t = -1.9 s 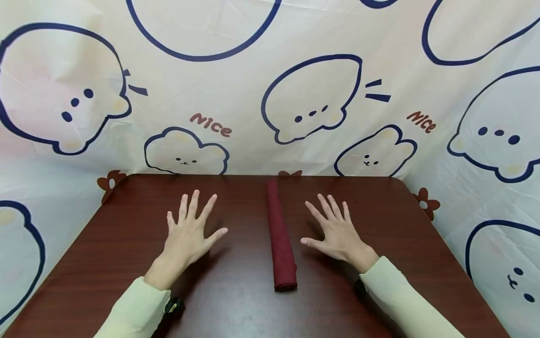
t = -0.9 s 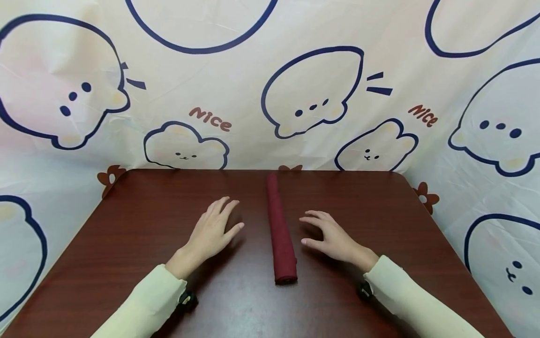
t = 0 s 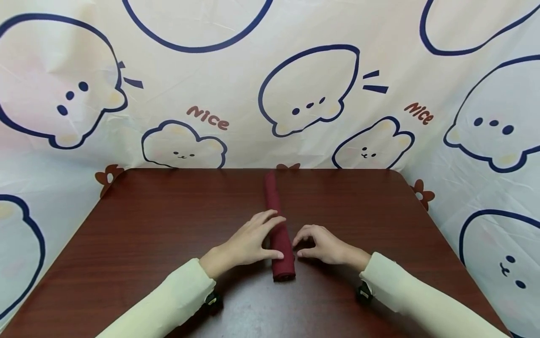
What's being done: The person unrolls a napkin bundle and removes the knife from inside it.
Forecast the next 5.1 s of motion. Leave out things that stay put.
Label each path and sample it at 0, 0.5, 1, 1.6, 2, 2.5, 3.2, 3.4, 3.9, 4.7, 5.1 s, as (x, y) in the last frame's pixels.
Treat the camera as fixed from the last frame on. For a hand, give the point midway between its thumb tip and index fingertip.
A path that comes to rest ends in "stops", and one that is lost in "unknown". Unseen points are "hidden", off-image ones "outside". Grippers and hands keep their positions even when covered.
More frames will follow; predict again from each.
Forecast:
dark red cloth napkin: (278, 232) (275, 234) (275, 238) (274, 237) (272, 236) (270, 234) (264, 235) stops
left hand: (279, 237) (280, 247) (276, 250) (274, 247) (271, 247) (270, 246) (253, 249) (251, 249) (252, 246) (273, 247) (267, 249)
right hand: (289, 251) (283, 254) (283, 260) stops

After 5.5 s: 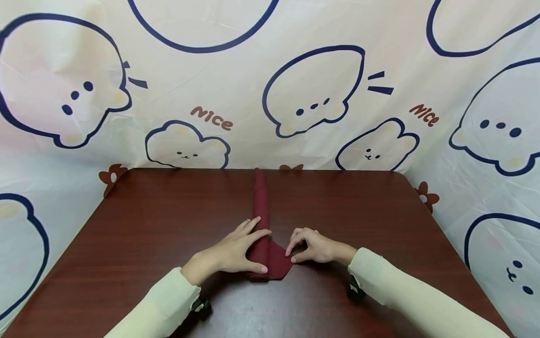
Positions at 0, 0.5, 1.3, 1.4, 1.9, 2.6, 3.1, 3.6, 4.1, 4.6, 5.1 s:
dark red cloth napkin: (264, 239) (261, 240) (255, 242) (254, 242) (251, 243) (252, 242) (252, 242) (252, 243) (250, 243) stops

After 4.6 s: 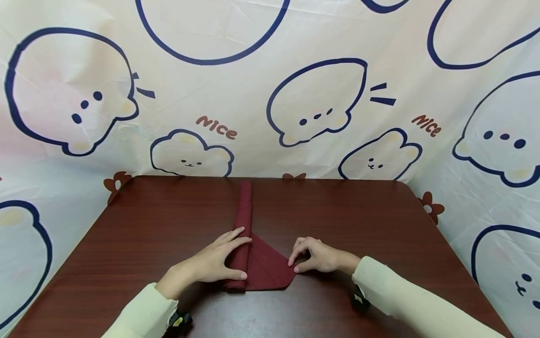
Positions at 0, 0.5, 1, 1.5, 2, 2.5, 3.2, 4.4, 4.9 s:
left hand: (244, 258) (239, 256) (227, 255) (218, 256) (218, 257) (218, 257) (218, 257) (236, 247) (233, 254)

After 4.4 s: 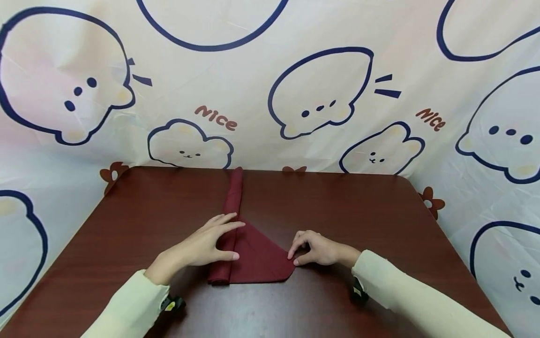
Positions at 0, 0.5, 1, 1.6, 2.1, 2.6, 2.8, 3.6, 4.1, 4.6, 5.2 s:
dark red cloth napkin: (242, 242) (242, 243) (240, 243) (240, 243) (238, 243) (236, 243) (235, 243) (229, 242) (230, 241) (229, 242) (225, 242)
left hand: (236, 241) (233, 248) (228, 247) (228, 247) (224, 247) (217, 246) (212, 245) (198, 245) (203, 235) (213, 241) (199, 238)

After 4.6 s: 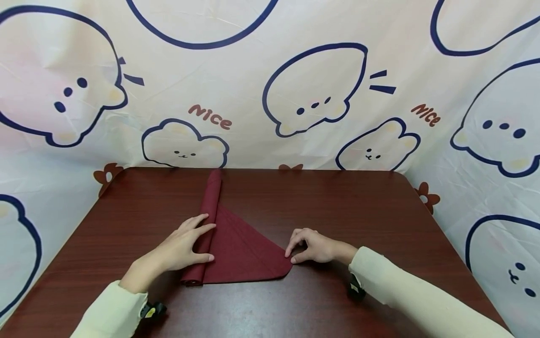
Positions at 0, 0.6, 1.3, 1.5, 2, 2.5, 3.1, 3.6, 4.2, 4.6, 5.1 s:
dark red cloth napkin: (226, 241) (222, 242) (216, 242) (218, 242) (230, 243) (252, 242) (264, 241) (265, 241) (265, 240) (263, 239) (260, 239)
left hand: (209, 241) (196, 239) (179, 241) (181, 240) (194, 240) (216, 240) (228, 238) (228, 237) (242, 236) (237, 241) (226, 240)
right hand: (283, 260) (283, 261) (282, 260) (283, 260) (295, 260) (319, 257) (327, 256) stops

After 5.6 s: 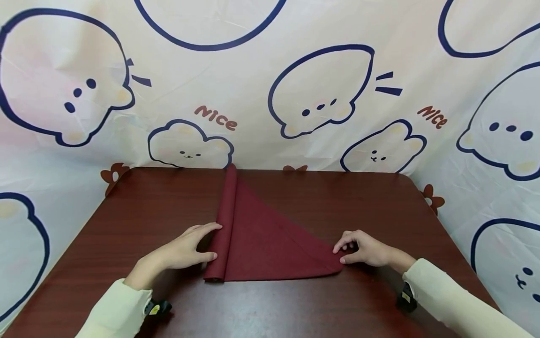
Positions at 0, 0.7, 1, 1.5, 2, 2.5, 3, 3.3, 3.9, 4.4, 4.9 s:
left hand: (215, 240) (215, 240) (216, 236) (225, 231) (231, 237) unknown

